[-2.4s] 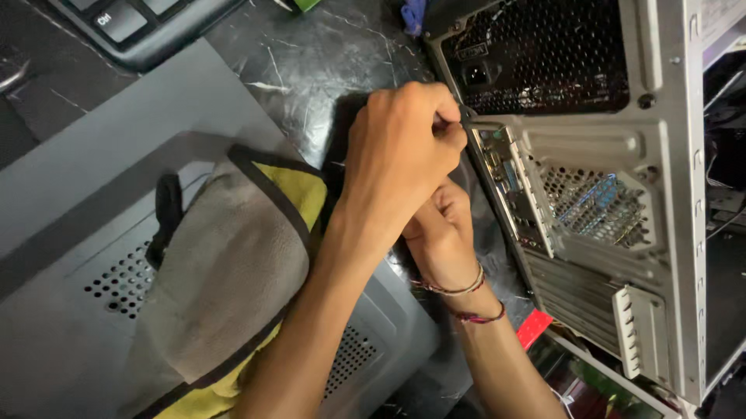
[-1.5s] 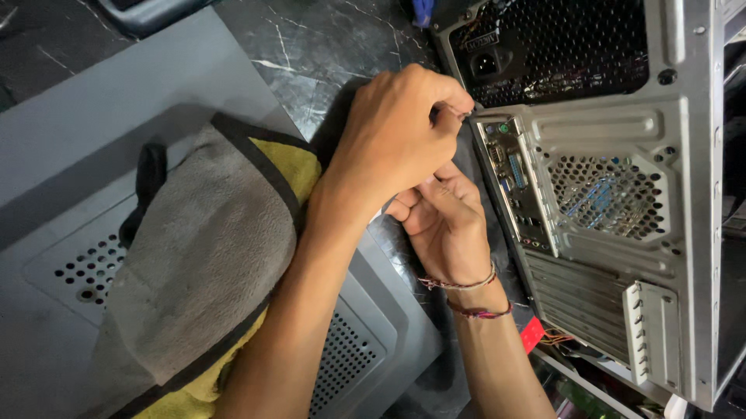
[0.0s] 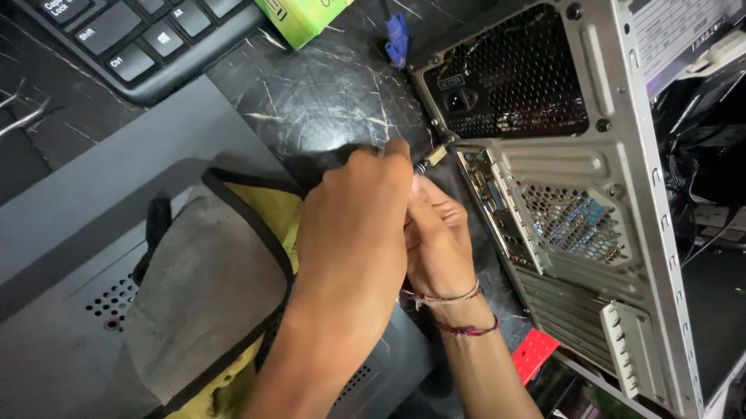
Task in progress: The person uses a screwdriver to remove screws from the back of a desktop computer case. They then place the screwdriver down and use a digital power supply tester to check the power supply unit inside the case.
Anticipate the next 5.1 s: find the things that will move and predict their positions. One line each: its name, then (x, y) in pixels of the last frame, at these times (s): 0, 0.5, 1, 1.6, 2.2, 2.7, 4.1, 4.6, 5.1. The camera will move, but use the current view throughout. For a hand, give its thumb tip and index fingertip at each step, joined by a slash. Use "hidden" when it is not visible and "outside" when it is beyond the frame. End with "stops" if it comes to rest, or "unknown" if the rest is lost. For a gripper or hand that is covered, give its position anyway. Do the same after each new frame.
black and grey screwdriver with yellow collar: (417, 170) (390, 188) (391, 186) (397, 189) (408, 200) (431, 204) (404, 183) (404, 175) (409, 182)
left hand: (391, 191)/(395, 187) (353, 238)/(344, 196) (347, 232)/(353, 197) (373, 233)/(348, 201) (388, 238)/(371, 259) (398, 245)/(421, 219) (412, 191)/(383, 202) (404, 180)/(378, 206) (413, 192)/(395, 183)
right hand: (408, 182)/(400, 205) (409, 187)/(390, 194) (406, 188)/(381, 164) (403, 188)/(380, 173) (666, 168)/(674, 98) (676, 171)/(680, 100) (672, 167)/(673, 99) (671, 166)/(671, 98) (665, 166)/(667, 98)

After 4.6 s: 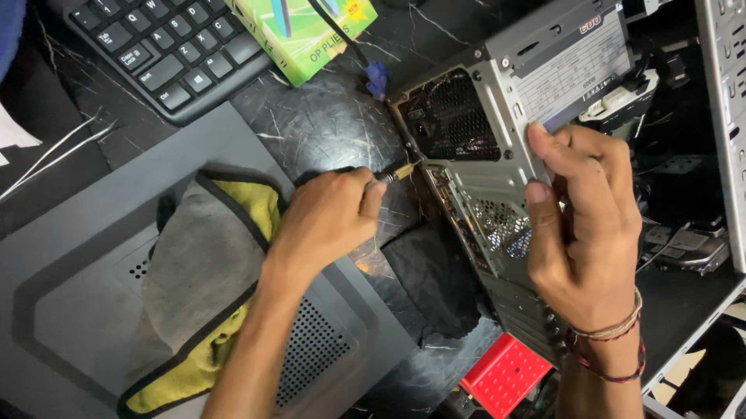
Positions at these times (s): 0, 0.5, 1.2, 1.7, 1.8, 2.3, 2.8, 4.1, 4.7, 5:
left hand: (377, 187)/(356, 207) (385, 197)/(371, 189) (382, 196)/(369, 180) (389, 191)/(373, 229) (387, 195)/(371, 217) (387, 187)/(398, 215) (375, 180)/(370, 191) (377, 191)/(386, 218) (384, 199)/(372, 182) (382, 194)/(376, 178)

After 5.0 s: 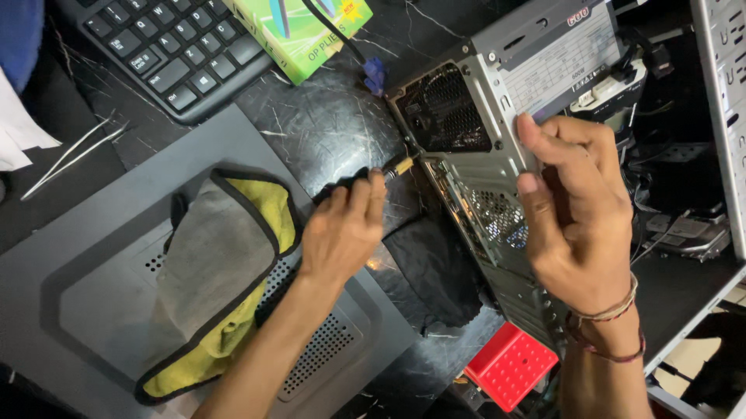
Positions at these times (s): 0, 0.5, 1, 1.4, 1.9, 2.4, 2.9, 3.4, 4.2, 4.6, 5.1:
black and grey screwdriver with yellow collar: (384, 178) (374, 189) (377, 186) (379, 184) (376, 186) (377, 190) (375, 191) (377, 184) (381, 189) (378, 184) (379, 182)
left hand: (380, 186)/(374, 171) (374, 171)/(389, 179) (385, 193)/(371, 178) (385, 193)/(372, 179) (377, 196)/(386, 189) (392, 195)/(379, 187) (387, 200)/(372, 182) (378, 192)/(363, 218) (382, 196)/(375, 195) (384, 189)/(359, 221) (383, 195)/(366, 200)

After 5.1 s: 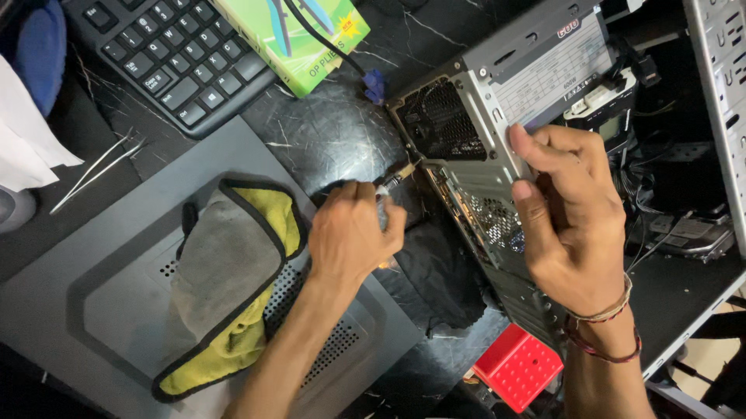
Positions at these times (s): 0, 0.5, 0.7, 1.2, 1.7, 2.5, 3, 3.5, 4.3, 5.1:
black and grey screwdriver with yellow collar: (381, 190) (378, 193) (377, 195) (381, 197) (375, 209) (379, 203) (377, 190) (375, 191) (366, 195) (365, 203)
left hand: (385, 202)/(369, 208) (381, 201)/(375, 186) (383, 202)/(375, 186) (381, 201)/(380, 203) (377, 217)/(371, 208) (384, 210)/(378, 198) (370, 200)/(372, 197) (373, 207)/(375, 191) (350, 215)/(349, 198) (346, 226)/(337, 209)
right hand: (523, 180)/(518, 135) (523, 179)/(518, 136) (524, 178)/(517, 135) (499, 180)/(526, 126) (491, 179)/(539, 105) (491, 177)/(536, 102) (492, 301)/(475, 296) (388, 176)/(382, 183) (376, 182)/(371, 192) (373, 189)/(372, 201)

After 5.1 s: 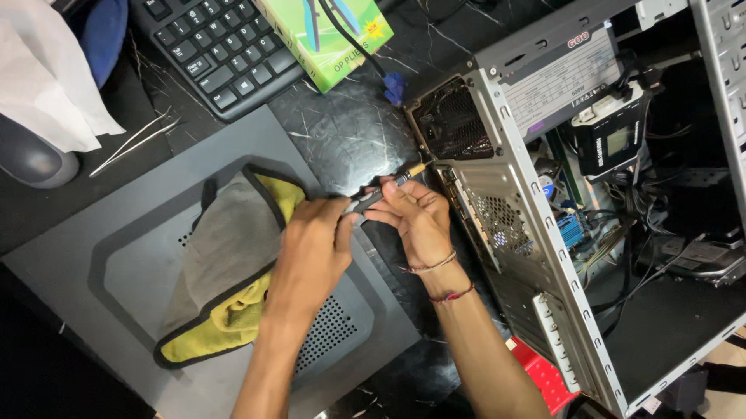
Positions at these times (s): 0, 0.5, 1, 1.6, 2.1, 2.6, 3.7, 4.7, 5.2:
black and grey screwdriver with yellow collar: (377, 196) (374, 195) (372, 193) (373, 195) (411, 203) (413, 204) (427, 188) (419, 204) (384, 151)
left hand: (357, 214)/(350, 198) (356, 216)/(352, 199) (356, 209)/(350, 192) (345, 219)/(347, 200) (373, 235)/(376, 208) (375, 235)/(374, 207) (387, 211)/(387, 207) (390, 247)/(383, 216) (365, 193)/(348, 163)
right hand: (386, 184)/(383, 196) (384, 184)/(383, 198) (383, 183)/(381, 199) (373, 193)/(373, 209) (414, 203)/(412, 216) (417, 199)/(418, 219) (429, 194)/(404, 181) (428, 192)/(408, 182) (394, 123)/(373, 131)

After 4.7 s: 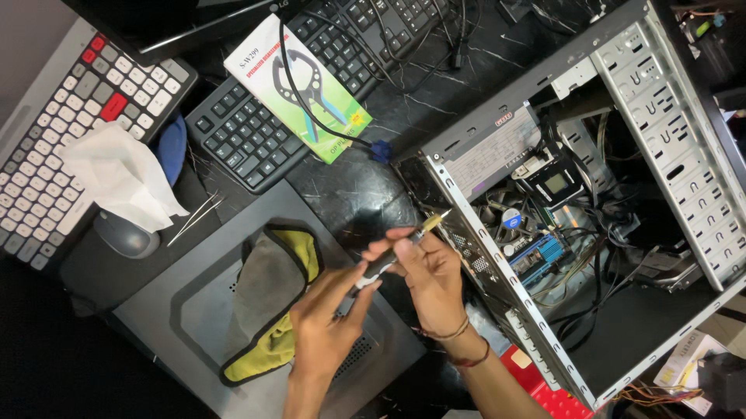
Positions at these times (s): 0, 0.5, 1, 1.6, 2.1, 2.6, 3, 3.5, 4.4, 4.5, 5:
black and grey screwdriver with yellow collar: (393, 253) (364, 218) (368, 222) (372, 219) (373, 228) (371, 219) (368, 212) (361, 210) (363, 211) (363, 212) (347, 228)
left hand: (375, 286)/(366, 266) (353, 250)/(339, 231) (357, 254)/(345, 233) (349, 244)/(361, 252) (348, 241)/(367, 261) (350, 237)/(365, 244) (351, 237)/(334, 222) (343, 241)/(333, 216) (347, 245)/(333, 224) (345, 244)/(334, 224) (331, 258)/(322, 241)
right hand: (398, 244)/(386, 235) (367, 200)/(357, 202) (370, 204)/(363, 205) (370, 203)/(368, 206) (373, 207)/(393, 226) (375, 202)/(387, 224) (374, 200)/(379, 213) (385, 202)/(367, 189) (378, 201)/(371, 209) (374, 199)/(376, 214) (357, 215)/(365, 224)

